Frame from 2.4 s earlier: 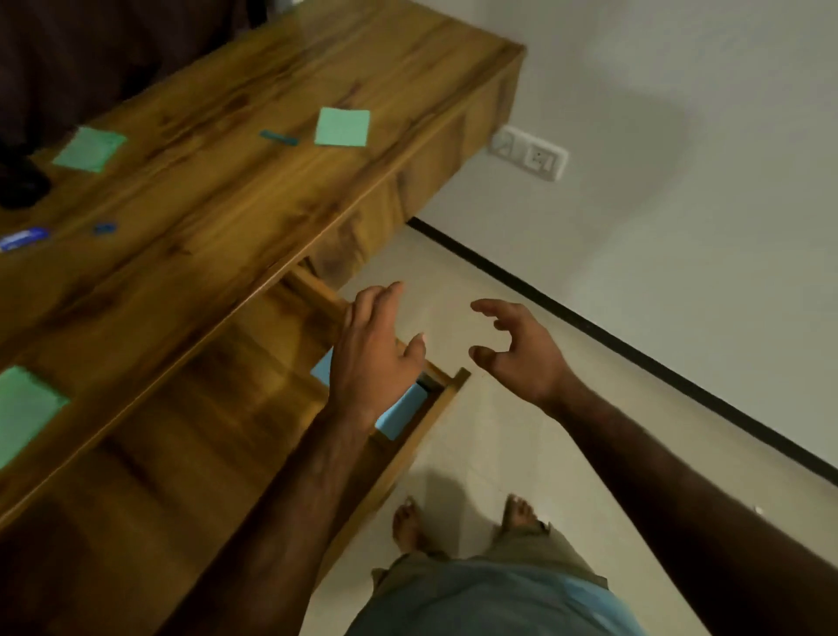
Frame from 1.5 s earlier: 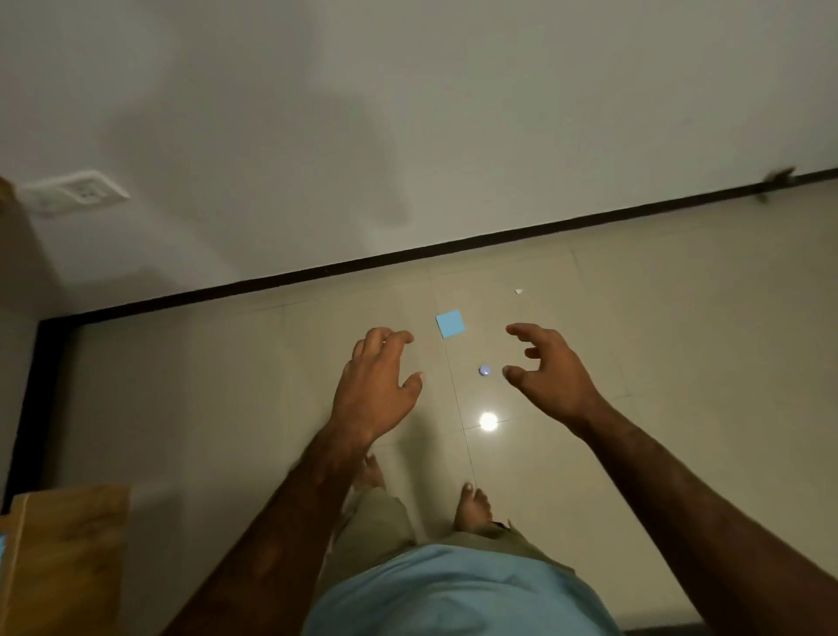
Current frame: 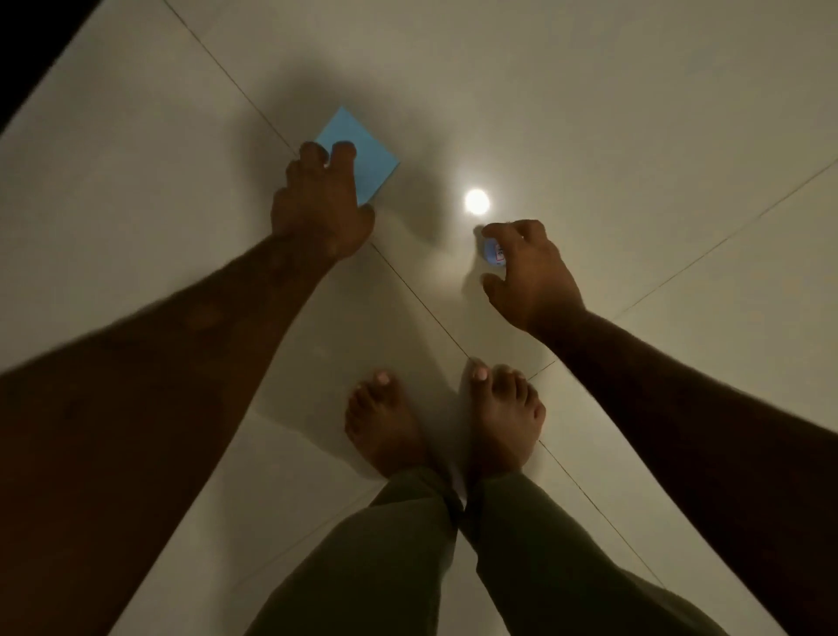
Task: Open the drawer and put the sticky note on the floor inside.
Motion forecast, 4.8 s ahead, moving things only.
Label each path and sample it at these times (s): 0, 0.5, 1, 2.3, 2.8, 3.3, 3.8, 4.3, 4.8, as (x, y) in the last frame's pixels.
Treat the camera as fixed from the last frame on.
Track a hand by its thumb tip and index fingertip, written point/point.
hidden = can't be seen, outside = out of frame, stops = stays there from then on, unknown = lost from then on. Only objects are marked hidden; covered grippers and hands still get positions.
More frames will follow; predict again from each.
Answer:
blue sticky note pad: (354, 156) (353, 170) (268, 172) hidden hidden hidden hidden hidden hidden
small round blue-capped bottle: (495, 250) (496, 244) (512, 264) hidden hidden hidden hidden hidden hidden
left hand: (373, 206)/(343, 147) (363, 174)/(317, 123) (282, 219)/(228, 184) unknown
right hand: (487, 278)/(488, 230) (494, 252)/(492, 218) (511, 304)/(490, 241) unknown

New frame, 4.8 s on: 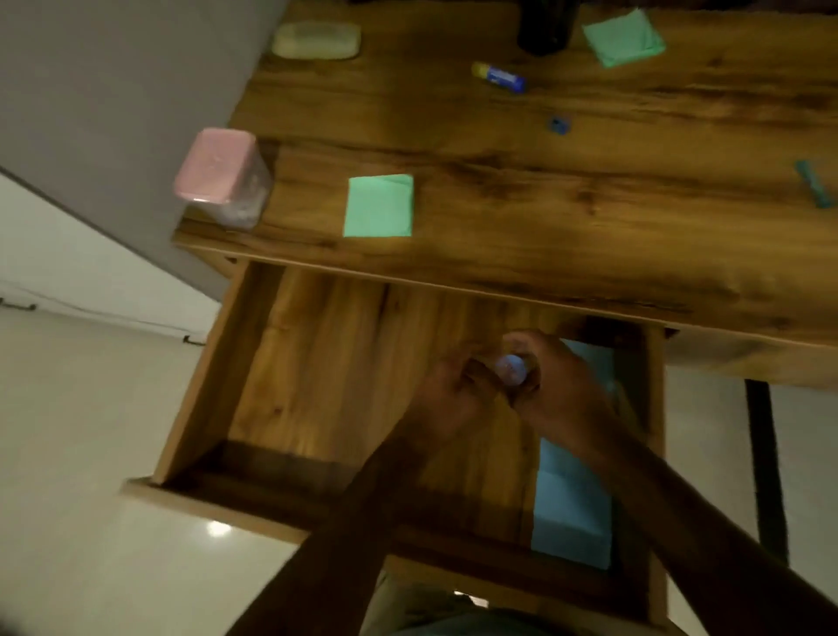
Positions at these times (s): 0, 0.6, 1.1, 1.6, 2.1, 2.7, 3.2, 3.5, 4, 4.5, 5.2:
small round blue-capped bottle: (512, 370) (309, 388) (301, 393) (293, 397) stops
green sticky note pad: (380, 206) (380, 206) (380, 206) (380, 206) (392, 202) (501, 211) (818, 268) outside outside (672, 311) (496, 473)
green sticky note pad: outside outside outside outside outside outside outside outside outside outside (562, 399)
left hand: (496, 372)/(498, 355) (324, 388)/(306, 379) (319, 372)/(291, 348) (388, 236)/(379, 156) (390, 238)/(372, 162) (497, 213)/(511, 146) (815, 257)/(825, 242) outside outside (681, 292)/(690, 280) (494, 461)/(499, 448)
right hand: (501, 383)/(503, 336) (413, 409)/(393, 359) (450, 402)/(433, 356) (499, 421)/(484, 372) (515, 406)/(504, 359) (602, 333)/(595, 284) outside outside outside outside (580, 408)/(604, 346)

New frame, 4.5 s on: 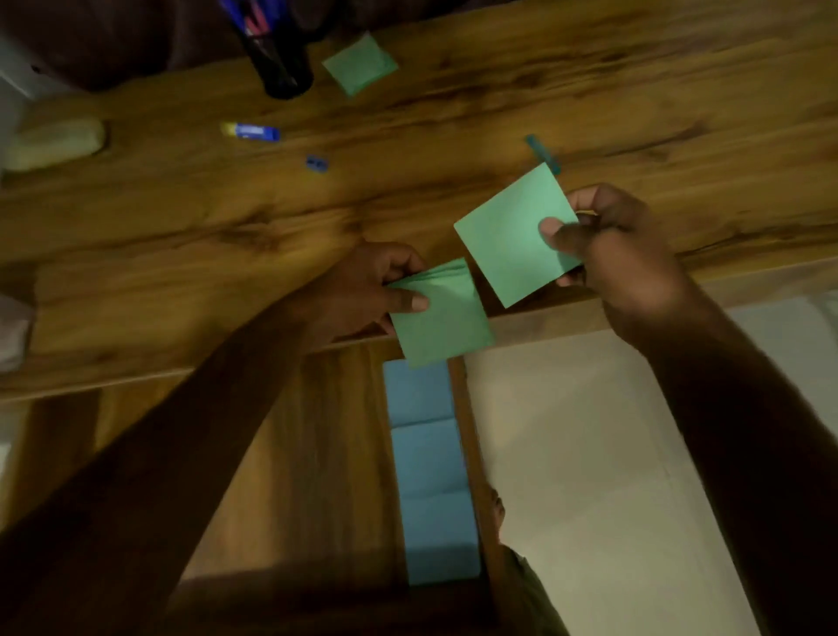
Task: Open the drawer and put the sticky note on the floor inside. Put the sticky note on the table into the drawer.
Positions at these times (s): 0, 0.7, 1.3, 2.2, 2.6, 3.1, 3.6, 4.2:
green sticky note pad: (440, 313) (356, 521) (362, 541) stops
green sticky note pad: (520, 235) (379, 423) (368, 442) (370, 455) stops
green sticky note pad: (360, 63) (360, 63) (360, 63) (360, 63) (360, 63) (360, 63) (358, 60) (369, 82)
left hand: (425, 299)/(428, 286) (347, 510)/(353, 492) (326, 518)/(336, 496) (318, 538)/(326, 475) (259, 407)/(265, 371) (311, 185)/(305, 138) (354, 106)/(346, 90) (350, 103)/(345, 91)
right hand: (546, 220)/(553, 208) (373, 442)/(380, 373) (379, 437)/(371, 415) (355, 458)/(335, 420) (267, 400)/(267, 362) (339, 154)/(329, 118) (368, 72)/(377, 47) (391, 76)/(395, 59)

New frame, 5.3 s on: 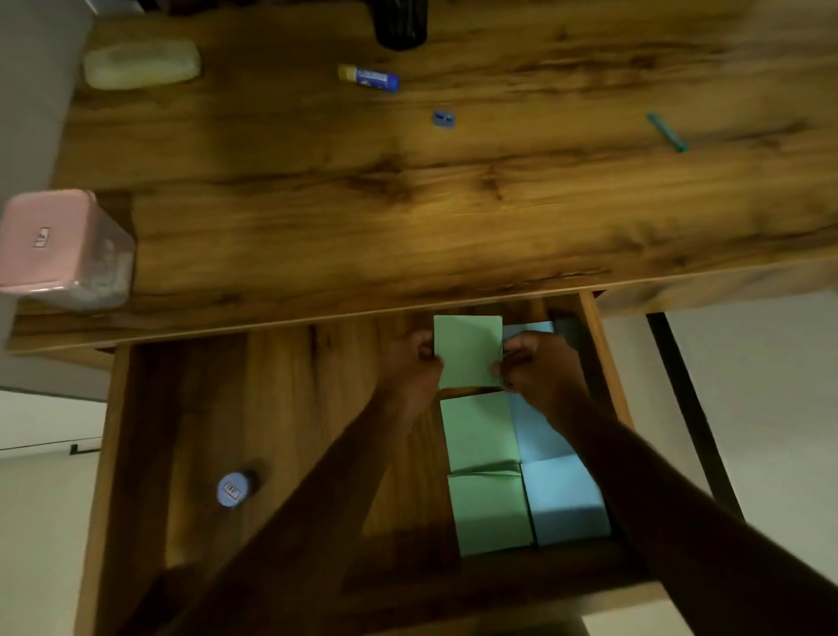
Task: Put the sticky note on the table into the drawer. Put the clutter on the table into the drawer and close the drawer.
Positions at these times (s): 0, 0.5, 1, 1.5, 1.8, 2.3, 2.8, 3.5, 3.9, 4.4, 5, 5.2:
blue glue stick with yellow cap: (368, 77) (368, 77) (368, 77) (368, 77) (368, 77) (368, 77) (368, 77) (364, 88) (382, 193) (317, 396) (249, 401) (247, 408)
left hand: (441, 358)/(447, 339) (440, 368)/(435, 338) (466, 367)/(473, 366) (518, 184)/(518, 162) (486, 133)/(496, 77) (451, 147)/(461, 123) (400, 95)/(381, 77) (383, 139)/(370, 96) (385, 218)/(382, 217) (280, 441)/(281, 408) (257, 451)/(242, 412) (258, 447)/(242, 406)
right hand: (493, 371)/(494, 366) (492, 371)/(494, 359) (519, 350)/(515, 348) (658, 149)/(659, 126) (658, 127)/(672, 87) (643, 146)/(660, 114) (497, 98)/(488, 75) (388, 102)/(381, 87) (392, 208)/(376, 184) (326, 407)/(309, 385) (262, 416)/(246, 388) (248, 413)/(245, 382)

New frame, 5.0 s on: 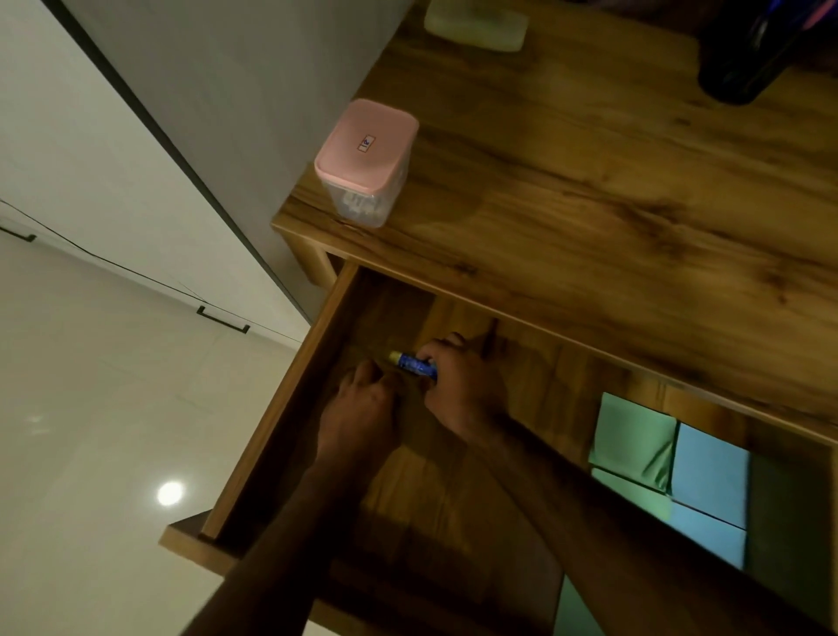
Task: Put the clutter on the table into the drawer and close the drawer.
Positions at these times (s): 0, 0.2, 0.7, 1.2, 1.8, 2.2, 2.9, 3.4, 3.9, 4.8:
clear container with pink lid: (367, 160) (367, 160) (367, 160) (367, 160) (367, 160) (367, 160) (356, 219) (315, 494) (305, 490) (308, 485)
left hand: (405, 415)/(405, 371) (409, 412)/(409, 366) (403, 414)/(405, 377) (400, 423)/(404, 375) (402, 424)/(407, 384) (334, 224)/(344, 211) (313, 209)/(316, 198) (273, 500)/(285, 473) (302, 521)/(280, 439) (338, 460)/(335, 411)
right hand: (421, 385)/(418, 351) (416, 377)/(422, 346) (426, 356)/(412, 328) (412, 349)/(407, 326) (445, 371)/(429, 339) (417, 234)/(408, 223) (385, 240)/(385, 229) (337, 517)/(342, 501) (336, 504)/(333, 493) (372, 455)/(372, 444)

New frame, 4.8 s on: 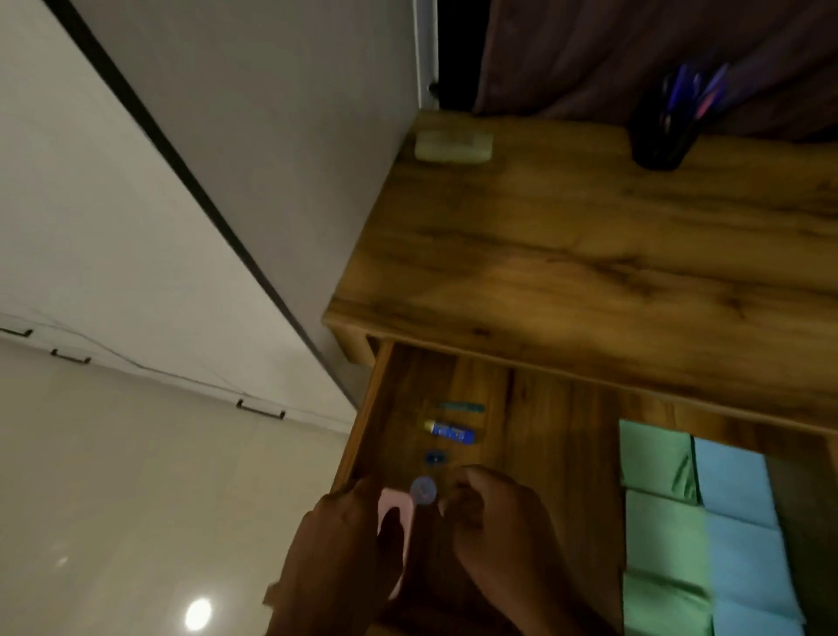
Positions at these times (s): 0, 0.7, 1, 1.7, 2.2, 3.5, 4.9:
translucent pale yellow case: (453, 147) (453, 147) (461, 151) (443, 199) (413, 381) (400, 404) (407, 394)
left hand: (408, 500)/(397, 462) (443, 197)/(444, 161) (447, 166)/(449, 124) (462, 209)/(433, 197) (411, 389)/(400, 374) (410, 446)/(406, 425) (427, 456)/(425, 420)
right hand: (433, 493)/(432, 484) (458, 203)/(457, 177) (456, 205)/(454, 185) (445, 207)/(457, 187) (410, 394)/(431, 348) (428, 409)/(424, 403) (472, 408)/(462, 382)

